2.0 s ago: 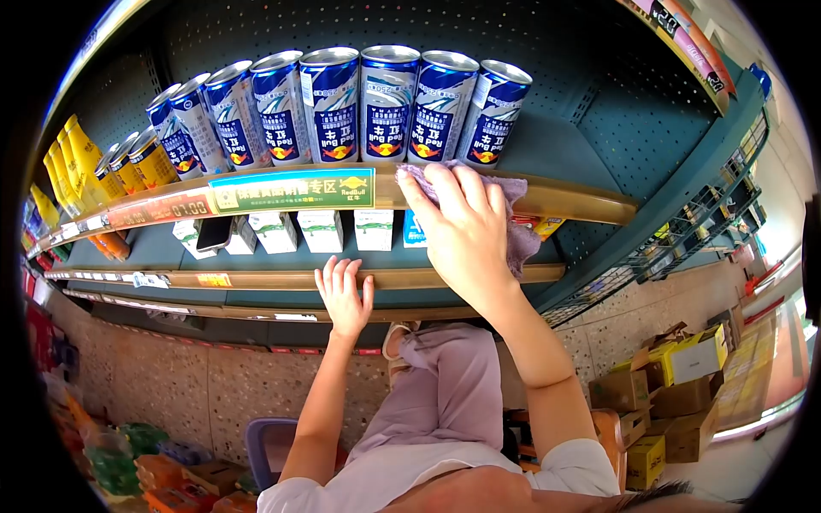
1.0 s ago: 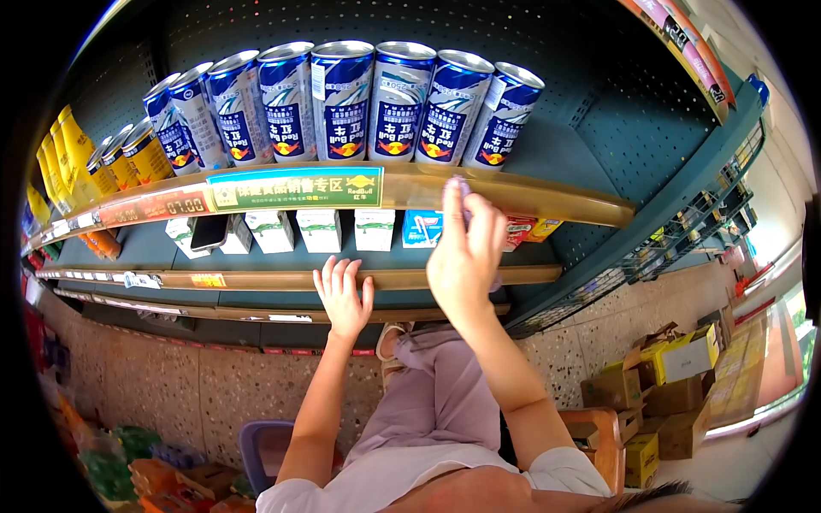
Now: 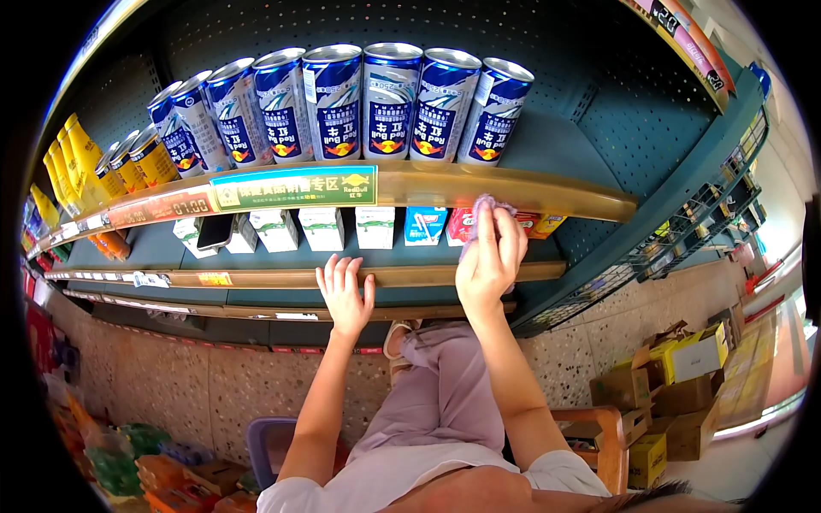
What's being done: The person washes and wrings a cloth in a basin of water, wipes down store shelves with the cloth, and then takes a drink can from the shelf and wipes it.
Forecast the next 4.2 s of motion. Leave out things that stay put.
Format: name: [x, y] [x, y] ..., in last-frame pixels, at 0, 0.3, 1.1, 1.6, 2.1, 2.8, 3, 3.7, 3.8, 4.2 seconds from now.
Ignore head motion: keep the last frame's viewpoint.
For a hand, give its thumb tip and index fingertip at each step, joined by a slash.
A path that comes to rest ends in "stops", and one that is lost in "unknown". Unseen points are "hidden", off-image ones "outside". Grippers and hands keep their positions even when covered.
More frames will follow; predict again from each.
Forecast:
purple cleaning cloth: [485, 212] [417, 211] [473, 203] [460, 187] [430, 183] [455, 192] [438, 184] [392, 188] [403, 191] [441, 198]
right hand: [479, 232]/[484, 205] [402, 233]/[399, 206] [474, 225]/[470, 192] [421, 205]/[403, 169] [348, 204]/[333, 168] [412, 210]/[392, 176] [396, 211]/[378, 176] [317, 214]/[305, 176] [326, 215]/[311, 177] [397, 224]/[381, 191]

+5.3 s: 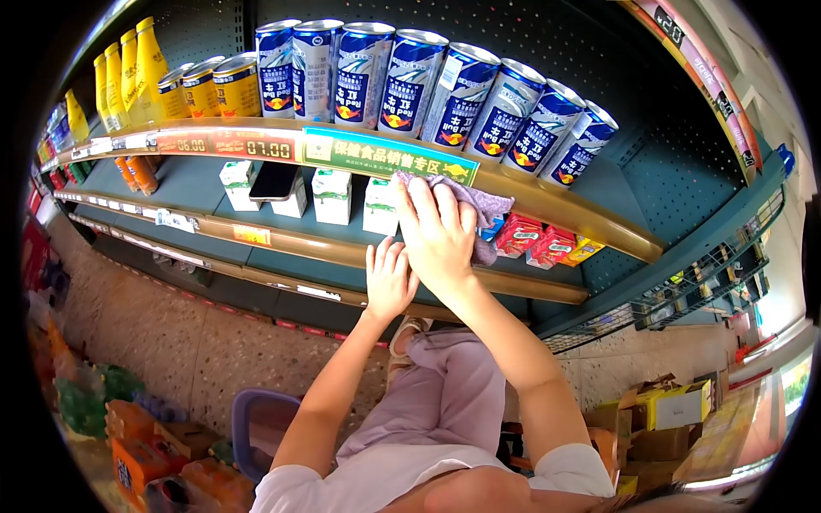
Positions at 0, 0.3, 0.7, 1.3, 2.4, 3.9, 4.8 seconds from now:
purple cleaning cloth: [475, 208] [506, 218] [528, 224] [470, 208] [482, 213] [366, 283] [320, 314]
left hand: [416, 269]/[408, 248] [417, 268]/[413, 247] [417, 269]/[414, 249] [416, 270]/[410, 251] [413, 273]/[408, 252] [374, 265]/[371, 243] [288, 264]/[302, 254]
right hand: [405, 218]/[400, 182] [444, 222]/[437, 188] [477, 228]/[466, 197] [411, 213]/[396, 180] [429, 221]/[414, 184] [372, 276]/[348, 219] [355, 312]/[344, 273]

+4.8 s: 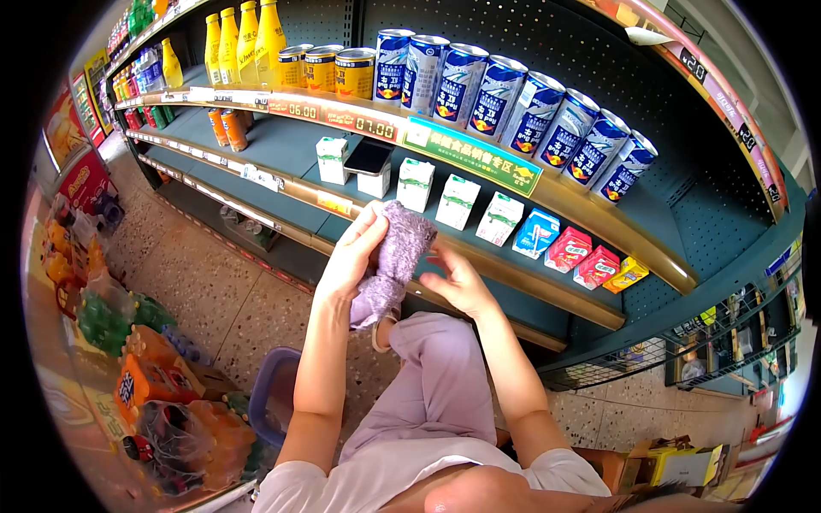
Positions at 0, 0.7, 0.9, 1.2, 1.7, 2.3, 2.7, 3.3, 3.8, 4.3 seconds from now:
purple cleaning cloth: [395, 259] [435, 271] [503, 261] [544, 194] [515, 172] [451, 136] [406, 117] [348, 103] [332, 99] [330, 97]
left hand: [380, 213]/[392, 209] [398, 234]/[407, 239] [412, 240]/[418, 239] [409, 242]/[399, 218] [415, 249]/[406, 215] [410, 250]/[404, 217] unknown
right hand: [420, 274]/[418, 240] [482, 267]/[477, 225] [525, 261]/[544, 210] [546, 207]/[536, 174] [491, 171]/[475, 143] [394, 132]/[377, 109] [348, 119]/[335, 101] [293, 108]/[288, 95] [283, 107]/[272, 99] [280, 120]/[277, 114]

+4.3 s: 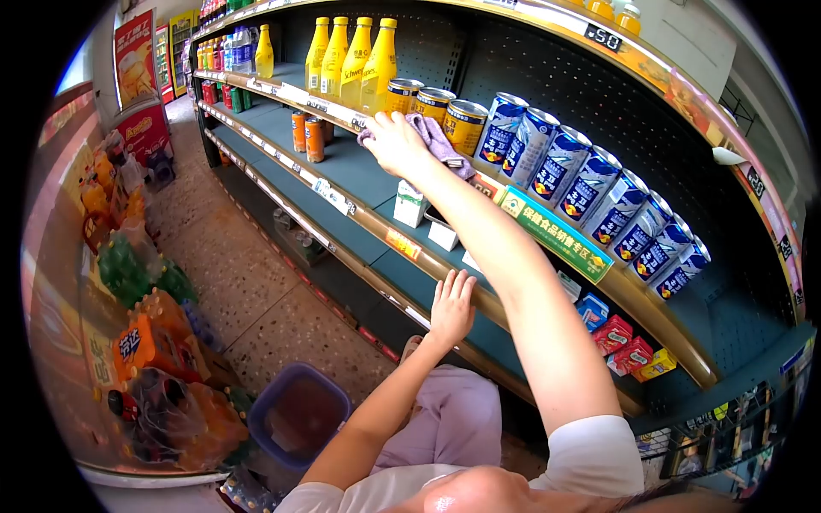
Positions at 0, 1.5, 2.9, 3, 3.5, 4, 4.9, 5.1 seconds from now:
purple cleaning cloth: [430, 141] [619, 330] [627, 430] [626, 427] [601, 413] [601, 420] [543, 453] [546, 466]
left hand: [470, 306]/[472, 276] [466, 307]/[472, 277] [635, 416]/[632, 414] [631, 404]/[628, 404] [621, 388]/[615, 387] [592, 462]/[603, 447] [531, 460]/[540, 440] [535, 473]/[549, 459]
right hand: [376, 148]/[374, 141] [590, 311]/[592, 285] [638, 428]/[645, 412] [642, 429]/[648, 414] [612, 415]/[610, 415] [616, 419]/[616, 405] [538, 476]/[553, 465] [533, 485]/[557, 472]

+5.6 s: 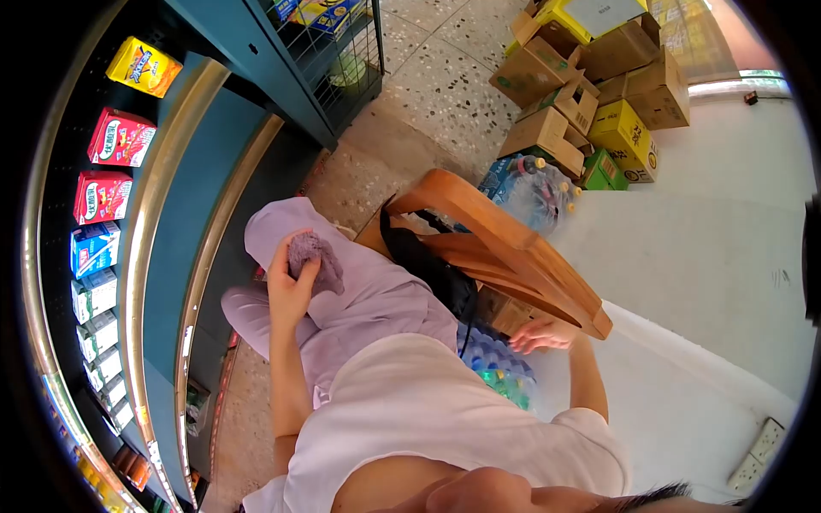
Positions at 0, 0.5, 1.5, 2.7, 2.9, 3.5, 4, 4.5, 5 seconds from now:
purple cleaning cloth: [316, 262] [357, 255] [365, 249] [326, 293] [297, 394] [465, 401] [481, 385] [496, 369] [511, 352]
left hand: [314, 258]/[308, 235] [361, 251]/[351, 231] [370, 245]/[357, 228] [334, 299]/[327, 272] [273, 399]/[292, 386] [444, 395]/[442, 385] [470, 310]/[474, 302] [445, 320]/[451, 308] [483, 351]/[488, 342]
right hand: [527, 334]/[514, 341] [455, 233]/[448, 229] [444, 222]/[436, 229] [447, 187]/[441, 179] [424, 155]/[416, 152] [327, 217]/[328, 216] [342, 220]/[338, 219] [301, 249]/[312, 243] [299, 265]/[311, 256]

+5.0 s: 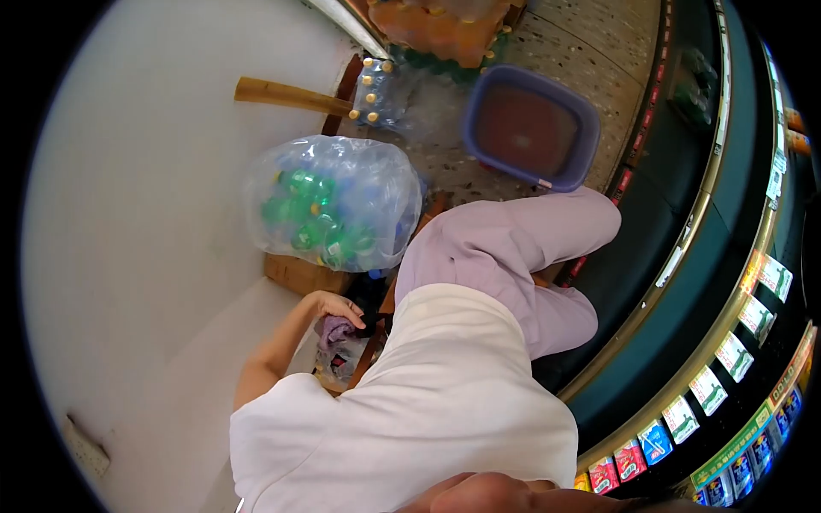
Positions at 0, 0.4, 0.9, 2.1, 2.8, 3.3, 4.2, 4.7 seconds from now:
purple cleaning cloth: [336, 332] [347, 304] hidden [364, 231] hidden hidden [578, 291] [565, 294]
left hand: [363, 323]/[361, 328] [354, 277]/[363, 282] [385, 275]/[401, 257] [409, 216]/[406, 210] [454, 207]/[445, 198] [444, 191]/[441, 182] [558, 321]/[567, 312] [544, 337]/[553, 331]
right hand: [531, 381]/[522, 380] [522, 381]/[514, 381] [536, 375]/[524, 371] [537, 368]/[527, 364] [513, 374]/[514, 369] [511, 405]/[512, 401] [549, 361]/[561, 352] [530, 354]/[541, 345]

